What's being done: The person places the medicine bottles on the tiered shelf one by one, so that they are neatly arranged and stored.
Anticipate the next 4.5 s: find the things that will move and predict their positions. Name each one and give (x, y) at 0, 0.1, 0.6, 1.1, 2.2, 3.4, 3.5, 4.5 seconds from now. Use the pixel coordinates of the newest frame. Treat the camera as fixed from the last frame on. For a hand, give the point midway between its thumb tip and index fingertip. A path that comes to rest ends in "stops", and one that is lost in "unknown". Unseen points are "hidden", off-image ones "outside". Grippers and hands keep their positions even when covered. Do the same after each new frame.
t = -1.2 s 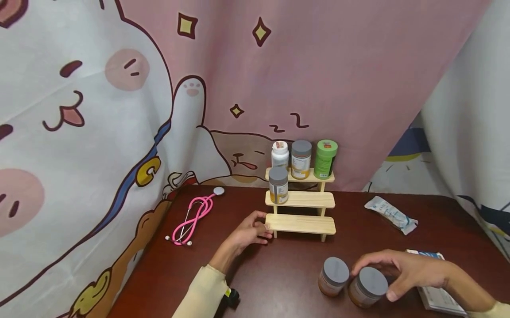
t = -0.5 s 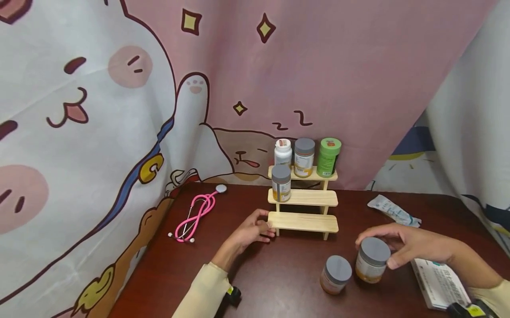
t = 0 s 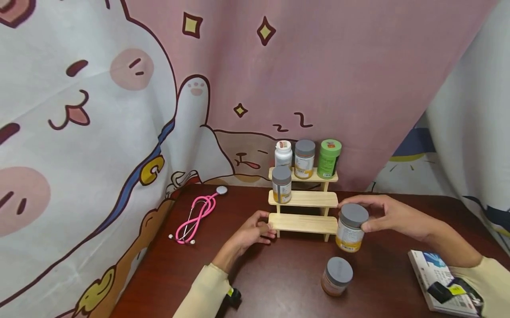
grey-lidded medicine bottle: (351, 227) (346, 222) (320, 194) (310, 185) (306, 185) stops
right hand: (358, 216) (352, 209) (327, 184) (315, 177) (312, 177) (317, 182) (320, 184) (352, 218)

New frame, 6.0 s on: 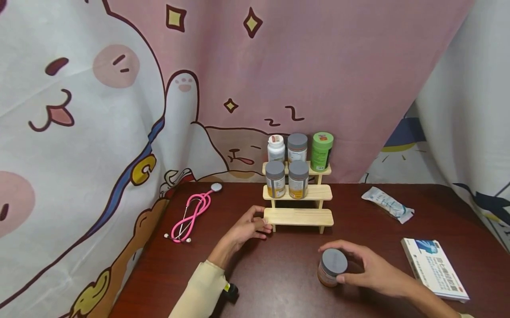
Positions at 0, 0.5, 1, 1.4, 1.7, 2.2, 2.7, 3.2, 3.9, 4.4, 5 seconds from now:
grey-lidded medicine bottle: (331, 268) (332, 267) (332, 266) (335, 251) (340, 233) (341, 214) (339, 195) (332, 183) (326, 180) stops
right hand: (337, 262) (336, 263) (337, 258) (341, 245) (346, 228) (347, 207) (343, 189) (340, 177) (335, 171) (333, 170) (331, 169)

